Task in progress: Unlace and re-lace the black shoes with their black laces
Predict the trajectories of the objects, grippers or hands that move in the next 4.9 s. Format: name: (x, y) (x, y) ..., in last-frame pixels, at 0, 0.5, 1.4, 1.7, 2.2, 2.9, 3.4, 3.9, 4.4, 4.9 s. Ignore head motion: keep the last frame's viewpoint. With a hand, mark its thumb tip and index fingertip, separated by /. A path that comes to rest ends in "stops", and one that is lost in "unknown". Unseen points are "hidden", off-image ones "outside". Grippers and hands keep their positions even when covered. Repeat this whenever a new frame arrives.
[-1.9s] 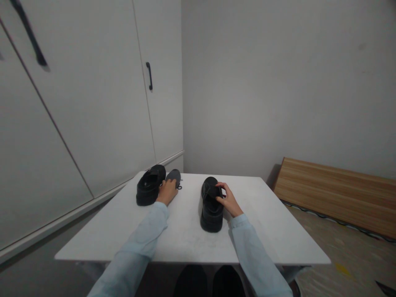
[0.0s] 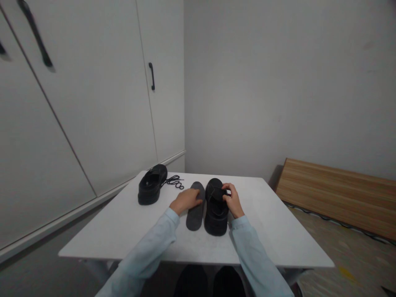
black shoelace: (175, 181) (178, 181) (181, 183) (187, 186) (187, 191) (184, 197) (187, 195) (184, 196) (185, 202) (185, 202)
left hand: (201, 201)/(199, 196) (181, 185)/(178, 177) (186, 191)/(186, 188) (190, 194)/(189, 191) (190, 193)/(190, 189) (183, 190)/(180, 189) (188, 189)/(190, 188) (183, 183)/(184, 190) (193, 188)/(195, 181) (193, 194)/(197, 185)

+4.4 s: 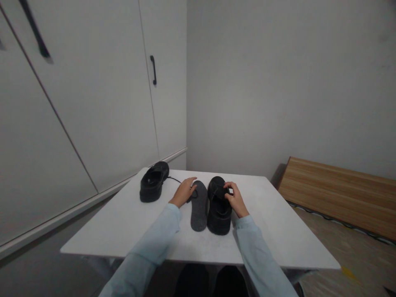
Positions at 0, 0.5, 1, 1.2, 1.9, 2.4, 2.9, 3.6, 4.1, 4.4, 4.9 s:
black shoe: (219, 207) (219, 207) (219, 207) (219, 207) (219, 207) (217, 209) (222, 211) (216, 184) stops
gray insole: (199, 205) (198, 207) (198, 209) (198, 214) (197, 212) (191, 213) (209, 224) (215, 240) (218, 232) (216, 232) (220, 231)
left hand: (196, 185)/(197, 179) (195, 192)/(200, 183) (195, 192)/(199, 180) (196, 188)/(198, 184) (195, 182)/(197, 181) (199, 178)/(198, 177) (210, 182)/(212, 182) (217, 197)/(222, 197) (217, 200)/(217, 204) (215, 199)/(215, 204) (220, 205)/(217, 207)
right hand: (227, 196)/(225, 188) (224, 199)/(224, 188) (222, 199)/(222, 188) (223, 196)/(221, 190) (222, 190)/(220, 189) (221, 190)/(220, 189) (220, 190)/(218, 189) stops

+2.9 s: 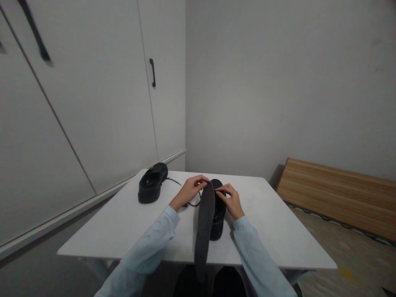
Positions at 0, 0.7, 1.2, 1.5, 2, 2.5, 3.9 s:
black shoe: (218, 212) (213, 185) (212, 185) (212, 186) (212, 187) (211, 189) (212, 216)
gray insole: (205, 224) (211, 240) (214, 232) (212, 233) (216, 232) (210, 228) (213, 214)
left hand: (207, 184)/(209, 183) (213, 198)/(219, 198) (214, 201)/(214, 205) (212, 200)/(212, 205) (217, 206)/(214, 208) (217, 209)/(216, 214) (221, 202)/(227, 197)

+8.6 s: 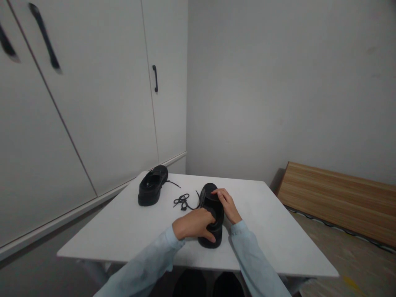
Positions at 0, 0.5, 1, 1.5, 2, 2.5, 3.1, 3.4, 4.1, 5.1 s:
left hand: (213, 243)/(210, 231) (215, 242)/(208, 232) (202, 178)/(203, 180) (199, 191)/(194, 189) (195, 195)/(193, 193) (197, 189)/(198, 187) (200, 190)/(201, 191) (200, 192)/(202, 192) (203, 189)/(201, 192) (206, 191)/(205, 189)
right hand: (219, 191)/(212, 195) (217, 192)/(212, 195) (216, 193)/(211, 196) (216, 197)/(210, 193) (216, 204)/(207, 191) (215, 204)/(206, 193) (214, 200)/(206, 192) (214, 200)/(206, 192) (211, 192)/(207, 191) (210, 194)/(209, 193)

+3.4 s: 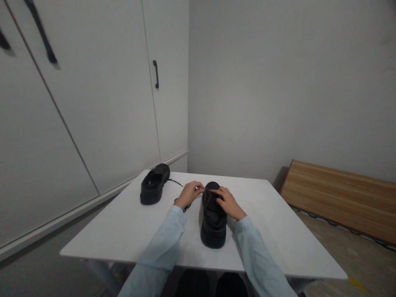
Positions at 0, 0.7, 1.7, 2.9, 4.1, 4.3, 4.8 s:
left hand: (204, 191)/(205, 191) (206, 188)/(205, 190) (209, 189)/(209, 188) (212, 186)/(211, 188) (218, 192)/(219, 193) stops
right hand: (217, 199)/(209, 191) (215, 191)/(211, 189) (213, 193)/(213, 192) (218, 189)/(219, 187) (226, 191)/(225, 190) (225, 191)/(224, 190) (222, 190)/(223, 191)

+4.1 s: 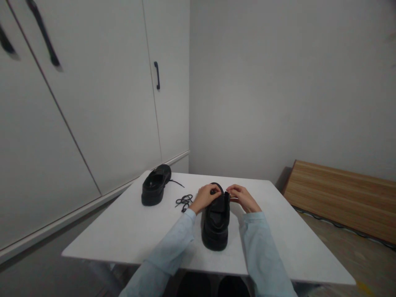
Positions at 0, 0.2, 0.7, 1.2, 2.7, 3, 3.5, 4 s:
black shoelace: (186, 201) (186, 202) (186, 202) (186, 202) (196, 202) (195, 203) (200, 199) (200, 192)
left hand: (221, 193)/(222, 194) (222, 194)/(222, 194) (222, 194)/(222, 194) (222, 194)/(223, 194) (188, 198)/(192, 197) (197, 196)/(195, 192) (196, 199)/(198, 196) (187, 177)/(189, 174)
right hand: (228, 192)/(228, 191) (227, 192)/(227, 191) (225, 191)/(226, 192) (223, 191)/(227, 196) (254, 179)/(253, 182) (256, 178)/(254, 182) (264, 179)/(261, 184) (274, 184)/(270, 187)

